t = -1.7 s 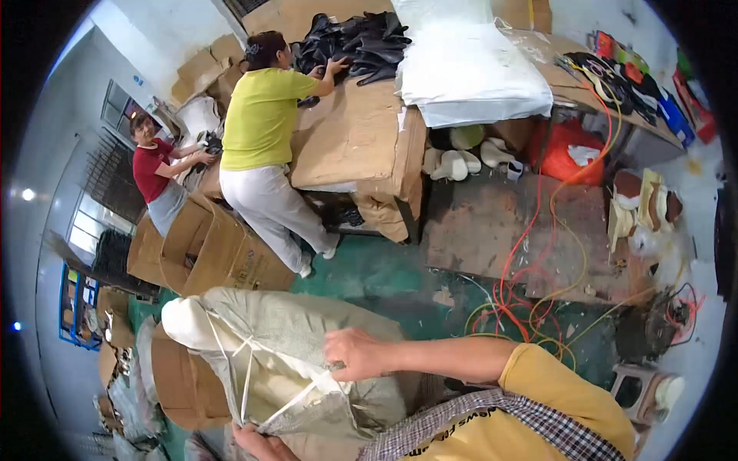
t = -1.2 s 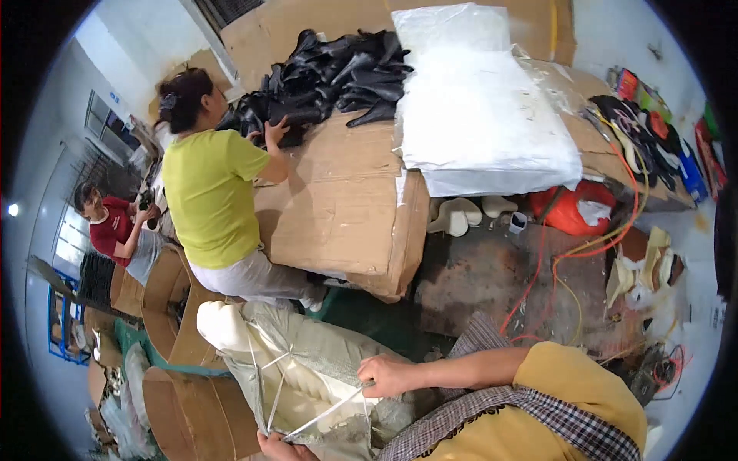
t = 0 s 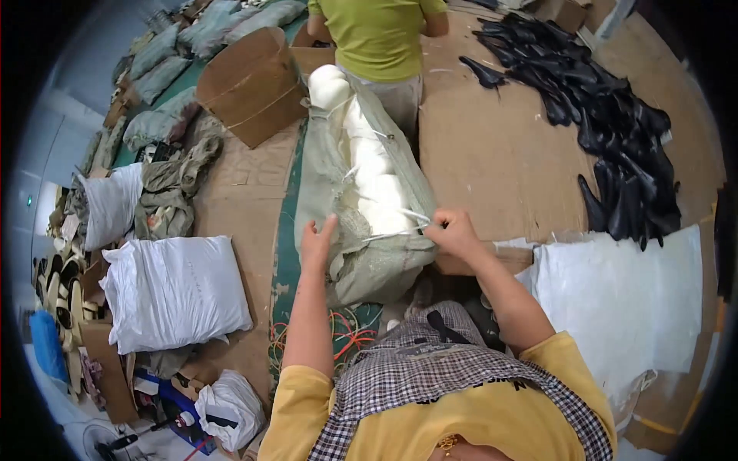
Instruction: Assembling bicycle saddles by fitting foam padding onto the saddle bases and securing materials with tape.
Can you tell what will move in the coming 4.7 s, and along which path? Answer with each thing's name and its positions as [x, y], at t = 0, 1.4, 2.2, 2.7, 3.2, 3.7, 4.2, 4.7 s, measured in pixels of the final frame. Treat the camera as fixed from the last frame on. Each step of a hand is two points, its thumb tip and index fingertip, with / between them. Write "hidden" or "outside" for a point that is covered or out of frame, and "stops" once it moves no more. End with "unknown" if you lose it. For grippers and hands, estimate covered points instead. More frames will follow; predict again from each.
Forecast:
green woven sack of white foam pads: [363, 196] [374, 216] [359, 196] [373, 207] [375, 199] stops
left hand: [330, 221]/[314, 221] [341, 240]/[342, 245] [265, 222]/[274, 215] [336, 241]/[337, 245] [283, 235]/[280, 230] [289, 259]/[288, 257] [311, 233]/[308, 232] [335, 230]/[331, 231]
right hand: [428, 230]/[440, 231] [422, 284]/[426, 283] [390, 268]/[403, 273] [429, 289]/[439, 288] [431, 264]/[436, 253] [437, 281]/[442, 267] [461, 319]/[465, 311] [488, 353]/[488, 349]

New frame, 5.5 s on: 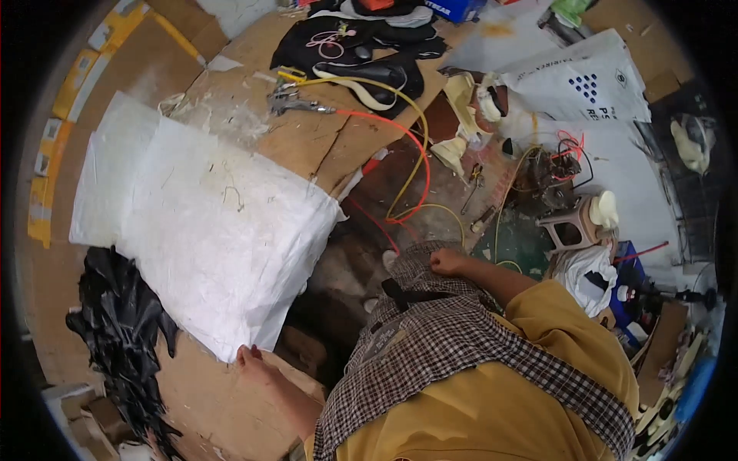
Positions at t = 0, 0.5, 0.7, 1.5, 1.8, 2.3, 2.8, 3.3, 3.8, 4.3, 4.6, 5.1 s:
large white sheet: hidden hidden hidden hidden hidden hidden hidden [378, 129] [463, 135] [483, 140] [357, 195] [283, 335]
red plastic bag: hidden hidden hidden [417, 109] [424, 103] [417, 103] [431, 98] [446, 92] [446, 92] hidden hidden hidden
left hand: [242, 348]/[243, 347] [338, 399]/[342, 396] [337, 386]/[342, 386] [376, 276]/[375, 277] [433, 168]/[432, 167] [441, 186]/[448, 192] [444, 192]/[441, 194] [367, 140]/[364, 146] [393, 130]/[405, 130] [473, 155]/[467, 148] [325, 269]/[309, 259] [275, 426]/[269, 421]
right hand: [433, 268]/[434, 265] [414, 188]/[414, 186] [399, 167]/[398, 164] [387, 142]/[382, 143] [405, 147]/[403, 147] [391, 140]/[390, 130] [418, 137]/[413, 138] [402, 140]/[398, 136] [516, 158]/[510, 158] [551, 184]/[548, 183] [455, 136]/[448, 129] [245, 174]/[245, 179]

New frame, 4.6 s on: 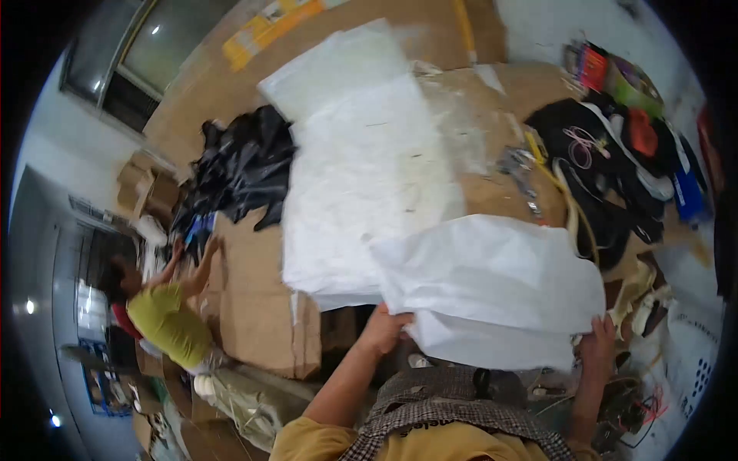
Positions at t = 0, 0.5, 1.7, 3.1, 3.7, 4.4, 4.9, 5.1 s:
large white sheet: [490, 294] [366, 318] [331, 229] [362, 182] [370, 196] [370, 195] [377, 193] [380, 185]
left hand: [413, 318]/[412, 298] [259, 347]/[260, 341] [277, 226]/[275, 219] [347, 130]/[344, 120] [345, 172]/[334, 157] [326, 199]/[312, 188] [316, 196]/[298, 191] [318, 196]/[302, 190]
right hand: [596, 322]/[598, 309] [431, 189]/[428, 192] [339, 246]/[321, 232] [345, 134]/[341, 123] [378, 146]/[376, 134] [397, 150]/[399, 134] [430, 151]/[431, 130] [434, 150]/[436, 131]

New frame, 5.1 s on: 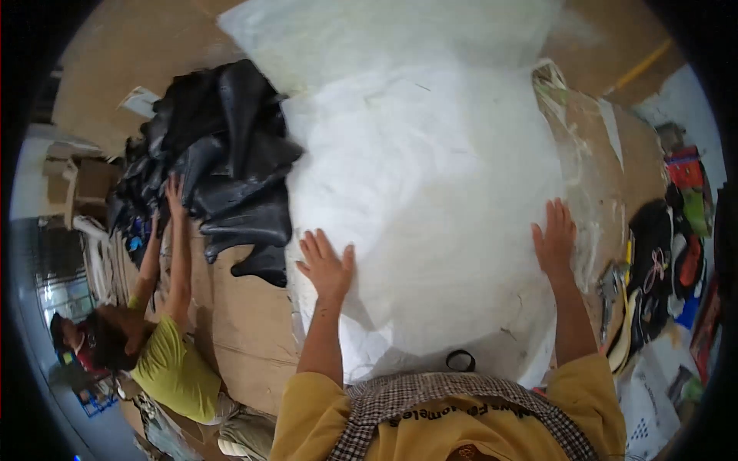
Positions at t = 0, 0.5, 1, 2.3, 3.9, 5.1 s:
black saddle base: hidden [277, 151] [175, 279] hidden hidden hidden
black saddle base: [242, 104] [242, 104] [242, 104] [244, 105] [230, 133] hidden
left hand: [349, 249]/[318, 233] [259, 156]/[265, 166] [170, 242]/[157, 256] [254, 153]/[237, 129] [186, 189]/[164, 176] [353, 341]/[337, 323]
right hand: [538, 226]/[551, 203] [540, 221]/[553, 203] [544, 224]/[557, 205] [544, 226]/[555, 207] [553, 229]/[562, 211] [487, 295]/[487, 272]

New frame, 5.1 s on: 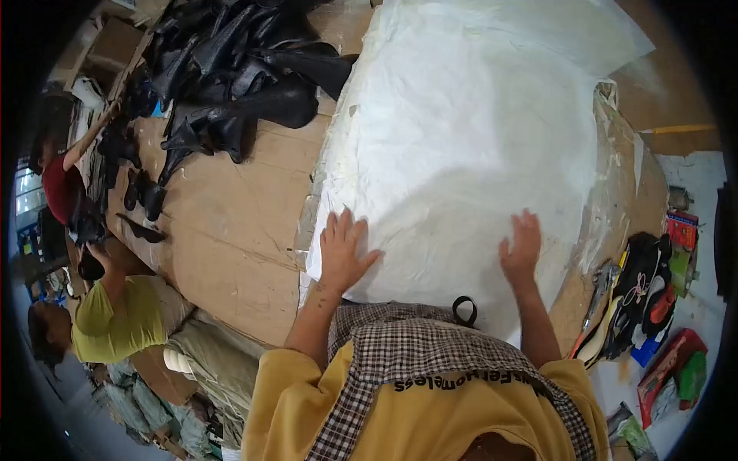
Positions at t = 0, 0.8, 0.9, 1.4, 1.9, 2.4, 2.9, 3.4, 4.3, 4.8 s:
crumpled white sheet: hidden hidden hidden hidden [551, 311] [544, 299] [541, 292] [545, 298] [546, 304] [552, 329]
left hand: [368, 247]/[359, 221] [314, 311]/[311, 302] [319, 293]/[315, 285] [336, 259]/[317, 237] [562, 294]/[564, 271] [541, 304]/[545, 278] [522, 311]/[523, 289] [502, 328]/[503, 310] [477, 347]/[476, 337] [527, 287]/[529, 283]
right hand: [511, 240]/[519, 216] [499, 303]/[506, 287] [499, 323]/[508, 309] [492, 381]/[496, 378] [527, 336]/[526, 333] [536, 280]/[529, 278] [528, 284]/[523, 281] [535, 284]/[531, 282] [530, 298]/[530, 296] [528, 329]/[532, 327]

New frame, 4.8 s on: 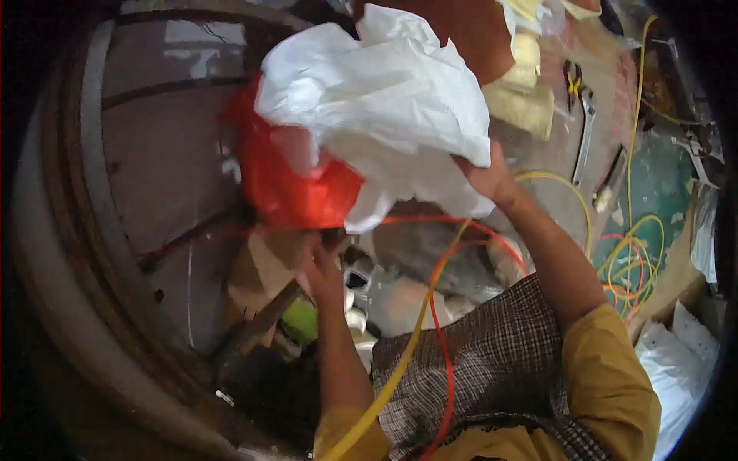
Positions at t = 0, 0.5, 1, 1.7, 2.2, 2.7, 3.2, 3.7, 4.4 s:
crumpled white sheet: [386, 109] [275, 194] [279, 201] [315, 196] [411, 149] [430, 190] [666, 215] outside outside
red plastic bag: [294, 173] [297, 158] [305, 161] [320, 146] [303, 151] [303, 151] hidden hidden hidden
left hand: [322, 247]/[317, 237] [292, 242]/[287, 239] [269, 241]/[267, 233] [339, 217]/[314, 194] [318, 233]/[305, 226] [401, 240]/[395, 230] [455, 399]/[452, 377] outside outside
right hand: [449, 158]/[440, 142] [324, 198]/[309, 191] [321, 213]/[318, 206] [300, 161]/[302, 162] [438, 109]/[423, 104] [457, 186]/[459, 183] [702, 258]/[688, 214] outside outside

